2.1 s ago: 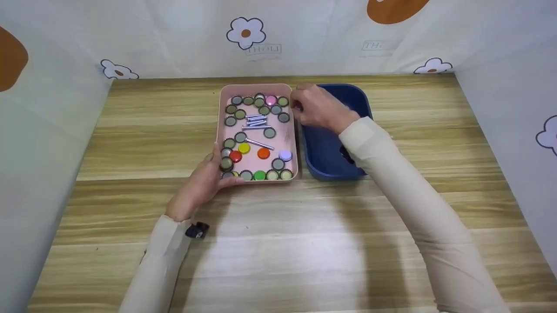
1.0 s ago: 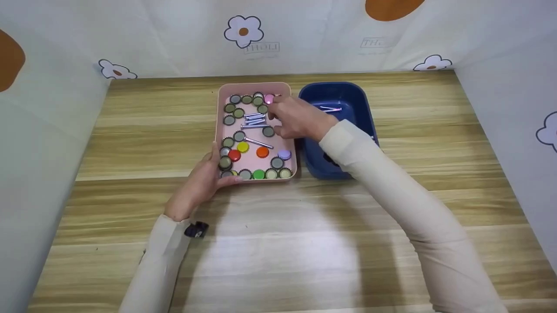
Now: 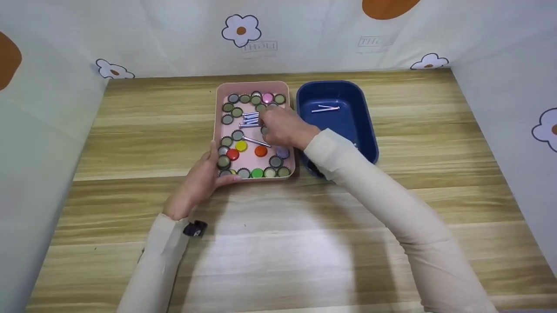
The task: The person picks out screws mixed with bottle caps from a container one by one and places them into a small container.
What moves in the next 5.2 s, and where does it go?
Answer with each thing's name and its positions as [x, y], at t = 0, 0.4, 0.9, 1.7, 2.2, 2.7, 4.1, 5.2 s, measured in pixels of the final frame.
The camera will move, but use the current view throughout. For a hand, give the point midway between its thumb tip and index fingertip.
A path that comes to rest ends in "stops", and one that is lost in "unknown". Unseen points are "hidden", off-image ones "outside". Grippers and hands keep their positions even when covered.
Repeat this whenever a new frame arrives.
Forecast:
long silver screw: [257, 142] [257, 142] [253, 141] [253, 142] [254, 142] [254, 141] [256, 139] [279, 121]
right hand: [260, 133] [256, 142] [260, 145] [260, 145] [260, 146] [261, 145] [262, 142] [285, 123]

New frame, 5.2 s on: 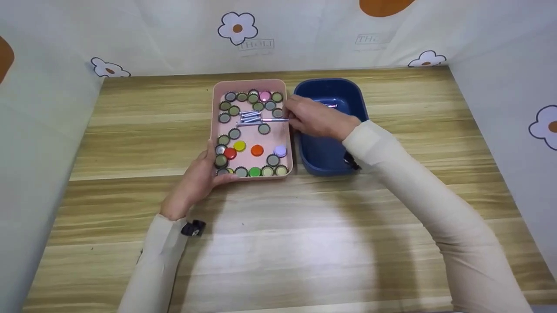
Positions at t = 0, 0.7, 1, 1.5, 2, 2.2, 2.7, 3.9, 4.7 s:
long silver screw: [276, 120] [294, 112] [302, 115] [316, 107] [322, 107] [319, 107] [315, 110] [321, 115] [322, 115]
right hand: [282, 121] [304, 115] [313, 117] [327, 109] [334, 108] [331, 107] [329, 110] stops

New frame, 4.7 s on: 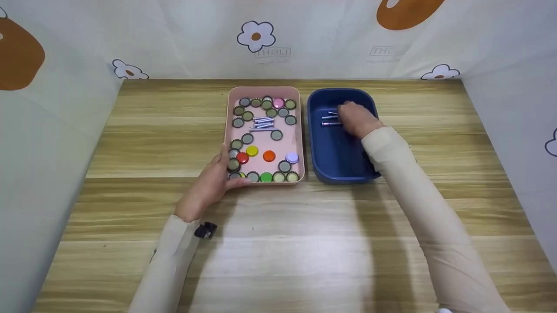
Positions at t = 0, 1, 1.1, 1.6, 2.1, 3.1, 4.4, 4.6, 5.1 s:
right hand: [341, 121] [340, 116] [339, 116] [326, 111] [316, 108] [288, 107] [260, 119] stops

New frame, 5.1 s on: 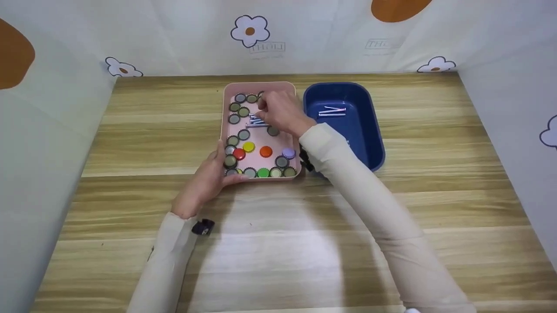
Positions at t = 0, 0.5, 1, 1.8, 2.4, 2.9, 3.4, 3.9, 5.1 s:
long silver screw: [259, 126] [259, 126] [259, 126] [259, 126] [258, 126] [258, 126] [257, 127] [259, 118] [283, 111]
right hand: [254, 114] [263, 119] [268, 121] [264, 119] [264, 122] [263, 123] [263, 125] [267, 117] [294, 111]

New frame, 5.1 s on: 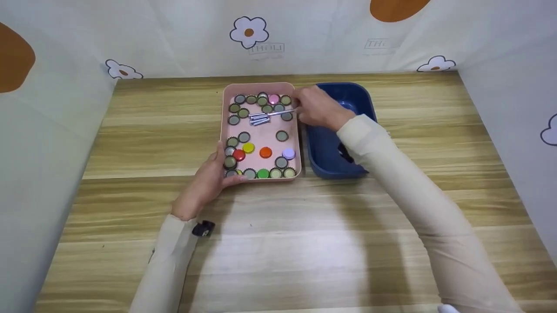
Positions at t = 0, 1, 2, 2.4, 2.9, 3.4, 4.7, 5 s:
long silver screw: [283, 112] [311, 111] [320, 105] [325, 109] [324, 118] [326, 122] [330, 118] [330, 118]
right hand: [293, 112] [324, 111] [337, 106] [343, 109] [338, 113] [341, 118] [339, 112] [331, 113]

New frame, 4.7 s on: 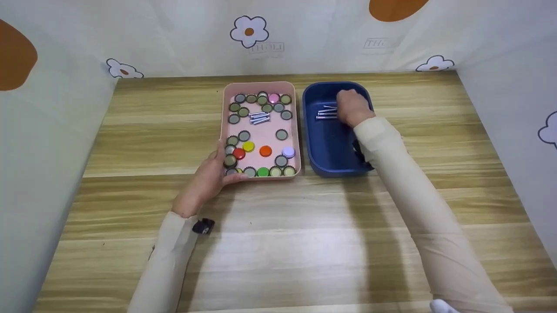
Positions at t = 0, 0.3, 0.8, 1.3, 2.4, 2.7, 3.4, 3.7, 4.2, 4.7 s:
right hand: [339, 111] [331, 112] [322, 103] [304, 96] [274, 97] [272, 100] [268, 106] [268, 106] [264, 104] [259, 107]

